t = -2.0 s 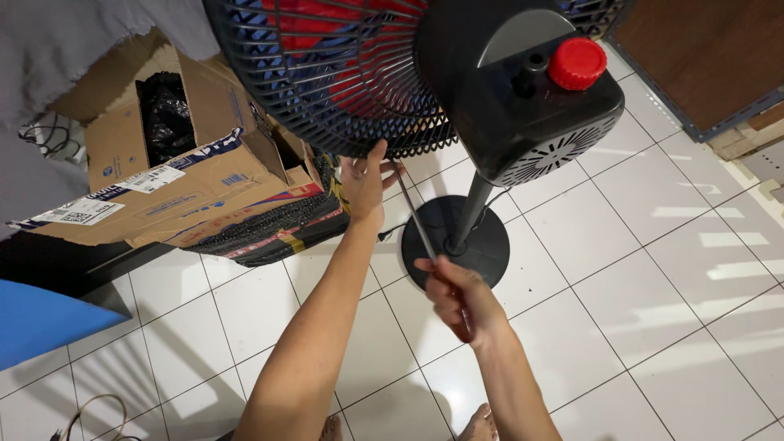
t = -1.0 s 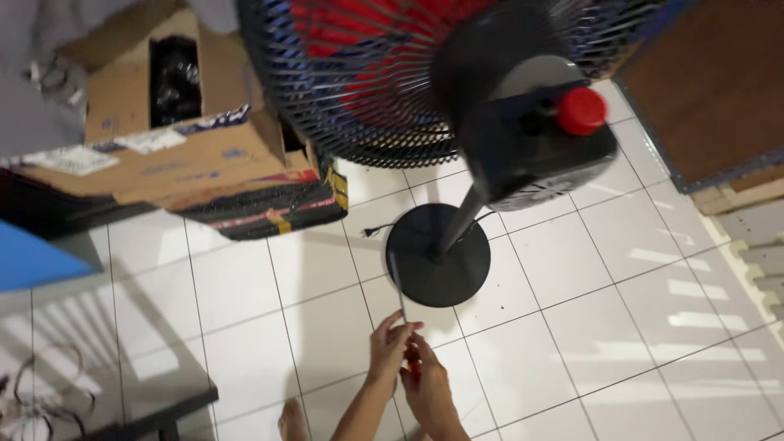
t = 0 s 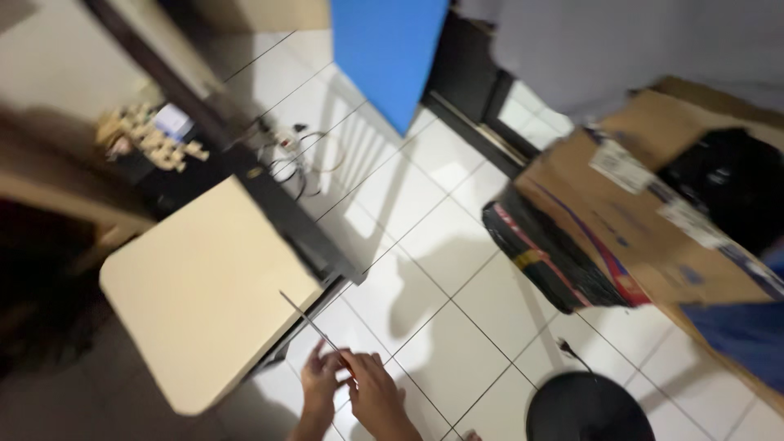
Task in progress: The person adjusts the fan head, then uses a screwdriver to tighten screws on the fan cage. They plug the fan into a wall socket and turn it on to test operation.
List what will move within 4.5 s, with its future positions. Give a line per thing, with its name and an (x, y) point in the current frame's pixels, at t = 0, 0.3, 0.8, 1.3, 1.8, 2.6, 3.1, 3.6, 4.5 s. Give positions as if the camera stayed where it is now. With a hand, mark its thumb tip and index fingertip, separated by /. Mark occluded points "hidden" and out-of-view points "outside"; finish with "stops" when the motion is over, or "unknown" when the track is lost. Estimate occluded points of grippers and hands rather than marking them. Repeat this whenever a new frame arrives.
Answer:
red-handled screwdriver: (326, 338) (264, 328) (260, 325) (235, 306) (235, 306) hidden hidden hidden hidden
black standing fan with red blades: (590, 414) (590, 414) (590, 414) (590, 414) (590, 414) outside outside outside outside
black power cord with plug: (567, 348) (567, 348) (567, 348) (567, 348) (567, 348) (567, 348) outside outside outside
left hand: (337, 351)/(325, 338) (304, 338)/(290, 333) (322, 332)/(318, 323) (321, 336)/(310, 330) (451, 374)/(454, 359) outside outside outside outside
right hand: (355, 380)/(346, 350) (329, 359)/(325, 350) (335, 340)/(330, 330) (381, 368)/(377, 350) outside outside outside outside unknown

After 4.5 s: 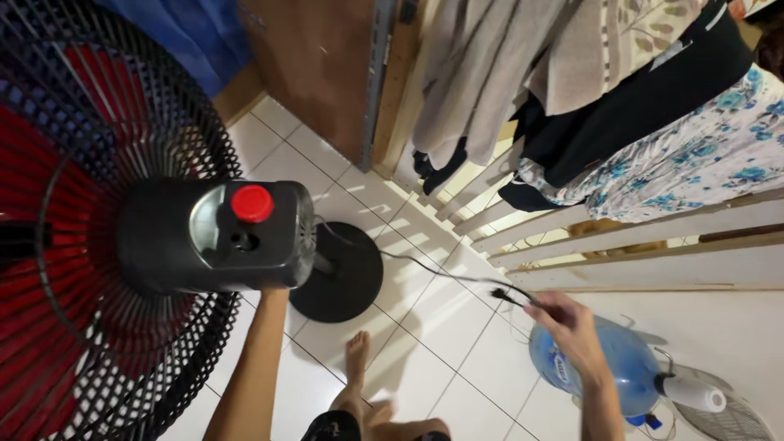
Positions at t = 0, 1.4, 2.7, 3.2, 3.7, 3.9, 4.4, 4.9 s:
black standing fan with red blades: (153, 239) (370, 217) outside stops
black power cord with plug: (505, 292) (523, 217) (695, 131) outside outside outside outside (562, 143)
left hand: (291, 232)/(282, 224) (412, 192)/(397, 194) outside outside outside outside outside (523, 196)/(506, 194)
right hand: (535, 311)/(535, 305) (567, 191)/(563, 184) outside outside outside outside outside (596, 117)/(591, 104)

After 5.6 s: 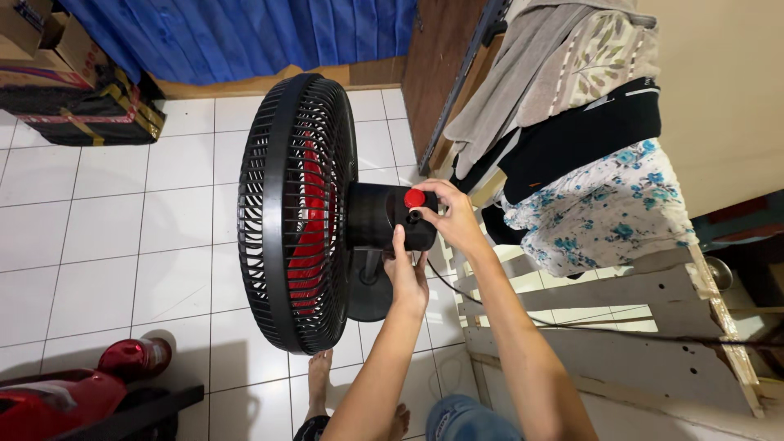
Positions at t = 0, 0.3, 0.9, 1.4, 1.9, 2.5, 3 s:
black standing fan with red blades: (343, 218) (349, 219) (322, 223) stops
left hand: (398, 231)/(398, 232) (403, 233)/(398, 231) (406, 270)/(390, 256) (221, 295)/(231, 283) (165, 201)/(206, 187) (175, 167)/(219, 161) (215, 143)/(249, 151)
right hand: (416, 211)/(417, 189) (410, 211)/(425, 193) (435, 212)/(442, 198) (201, 380)/(199, 349) (211, 221)/(241, 199) (222, 210)/(240, 189) (235, 204)/(259, 190)

